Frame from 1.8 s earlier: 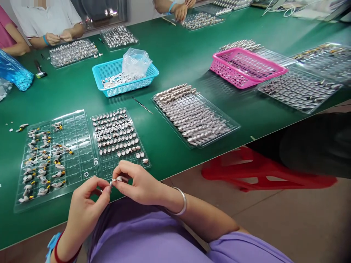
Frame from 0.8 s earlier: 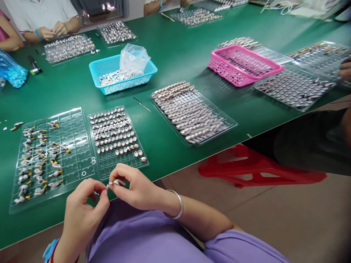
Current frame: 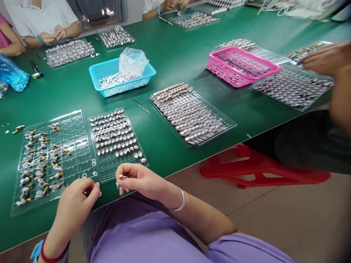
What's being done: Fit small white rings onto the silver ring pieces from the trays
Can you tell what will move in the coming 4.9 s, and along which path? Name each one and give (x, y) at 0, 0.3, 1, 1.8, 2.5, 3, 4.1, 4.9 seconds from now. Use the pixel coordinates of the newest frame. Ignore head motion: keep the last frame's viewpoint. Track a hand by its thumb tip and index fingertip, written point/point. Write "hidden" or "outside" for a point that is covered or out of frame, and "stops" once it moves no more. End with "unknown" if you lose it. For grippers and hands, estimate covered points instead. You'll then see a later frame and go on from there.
white earbud assembly with orange flex tab: (121, 180) (122, 178) (125, 179) (117, 185) (119, 185) (116, 186) (115, 182) (116, 186)
small silver oval cap: (99, 153) (98, 152) (106, 163) (111, 186) hidden hidden hidden hidden
left hand: (99, 185)/(94, 196) (95, 156)/(98, 154) (101, 159)/(101, 158) (113, 190)/(111, 181) (113, 190)/(113, 181) (112, 193)/(103, 180) (109, 187)/(110, 184) (112, 187)/(110, 190)
right hand: (116, 184)/(120, 182) (118, 182)/(123, 180) (123, 182)/(125, 183) (117, 187)/(117, 189) (119, 187)/(117, 190) (114, 193)/(114, 188) (114, 196)/(115, 184) (111, 197)/(110, 183)

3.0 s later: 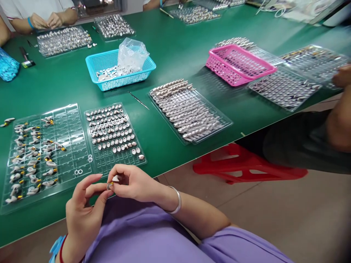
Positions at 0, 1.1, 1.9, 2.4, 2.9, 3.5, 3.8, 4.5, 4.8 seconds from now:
left hand: (108, 191)/(99, 177) (106, 184)/(106, 181) (109, 185)/(107, 187) (110, 185)/(105, 190) (110, 185)/(107, 189) (113, 189)/(112, 182) (113, 194)/(114, 189) (109, 193)/(112, 189) (109, 192)/(112, 187)
right hand: (110, 190)/(111, 186) (111, 194)/(112, 181) (108, 195)/(107, 180) (109, 196)/(119, 185) (109, 194)/(119, 186) (108, 193)/(118, 191) (109, 201)/(110, 190) (116, 191)/(110, 187) (115, 191)/(111, 190)

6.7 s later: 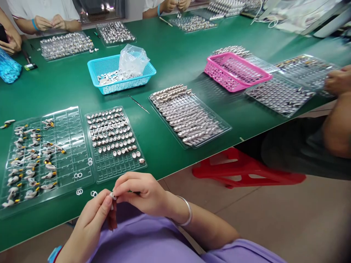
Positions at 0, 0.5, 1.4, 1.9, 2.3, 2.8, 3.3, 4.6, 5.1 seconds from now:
white earbud assembly with orange flex tab: (113, 196) (114, 197) (116, 198) (117, 199) (116, 204) (119, 216) (120, 220) (117, 206) (117, 209)
left hand: (113, 196)/(115, 214) (113, 198)/(112, 220) (116, 199)/(119, 220) (117, 201)/(119, 221) (118, 206)/(119, 228) (124, 215)/(122, 238) unknown
right hand: (117, 197)/(114, 199) (115, 200)/(115, 200) (120, 202)/(115, 202) (120, 200)/(118, 204) (122, 198)/(119, 209) (121, 209)/(122, 218) (126, 219)/(128, 225) (119, 207)/(115, 206) (119, 208)/(116, 211)

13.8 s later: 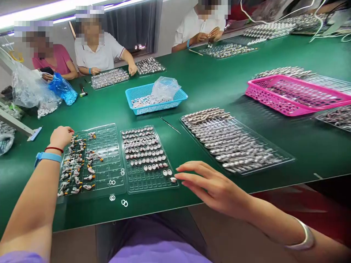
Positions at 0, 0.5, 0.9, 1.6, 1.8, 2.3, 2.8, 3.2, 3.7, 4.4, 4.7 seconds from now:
white earbud assembly with orange flex tab: (73, 128) (73, 128) (74, 128) (165, 187) (164, 189) (167, 189) (171, 197) (175, 201) (178, 201) (197, 179) (199, 179)
left hand: (78, 134)/(75, 131) (76, 135)/(74, 131) (79, 127)/(77, 126) (145, 198)/(142, 187) (143, 199)/(141, 195) (143, 204)/(141, 198) (149, 211)/(147, 212) (152, 217)/(148, 219) (141, 216)/(151, 221) (148, 162)/(149, 163) (148, 159)/(147, 162)
right hand: (187, 183)/(174, 180) (185, 182)/(174, 179) (176, 183)/(167, 180) (150, 204)/(152, 195) (149, 209)/(150, 193) (151, 202)/(153, 203) (153, 215)/(153, 212) (155, 219)/(152, 216) (156, 221)/(158, 216) (174, 188)/(176, 190) (174, 188)/(178, 191)

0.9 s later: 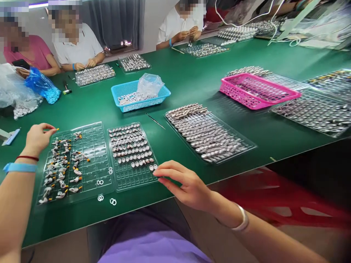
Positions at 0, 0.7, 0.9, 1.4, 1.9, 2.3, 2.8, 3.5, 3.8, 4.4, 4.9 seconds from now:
white earbud assembly with orange flex tab: (54, 130) (145, 185) (145, 187) (148, 187) (151, 195) (155, 197) (158, 197) (176, 174) (177, 173) (165, 185) (157, 183)
small silver oval cap: (133, 164) (133, 164) (133, 164) (133, 164) (133, 164) (133, 164) (133, 164) (132, 161) (132, 168) (131, 185) (134, 195)
left hand: (61, 129)/(59, 128) (131, 196)/(129, 186) (130, 197)/(128, 193) (131, 202)/(128, 196) (136, 209)/(134, 210) (138, 214)/(135, 217) (128, 214)/(138, 218) (135, 160)/(136, 161) (134, 157)/(134, 160) (137, 191)/(138, 181) (139, 199)/(137, 190)
right hand: (160, 178)/(152, 177) (136, 202)/(138, 192) (135, 207)/(136, 191) (138, 199)/(140, 200) (139, 213)/(139, 209) (141, 216)/(139, 213) (142, 218)/(144, 213) (159, 183)/(161, 185) (159, 183)/(163, 185) (149, 200)/(150, 202) (142, 195)/(147, 194)

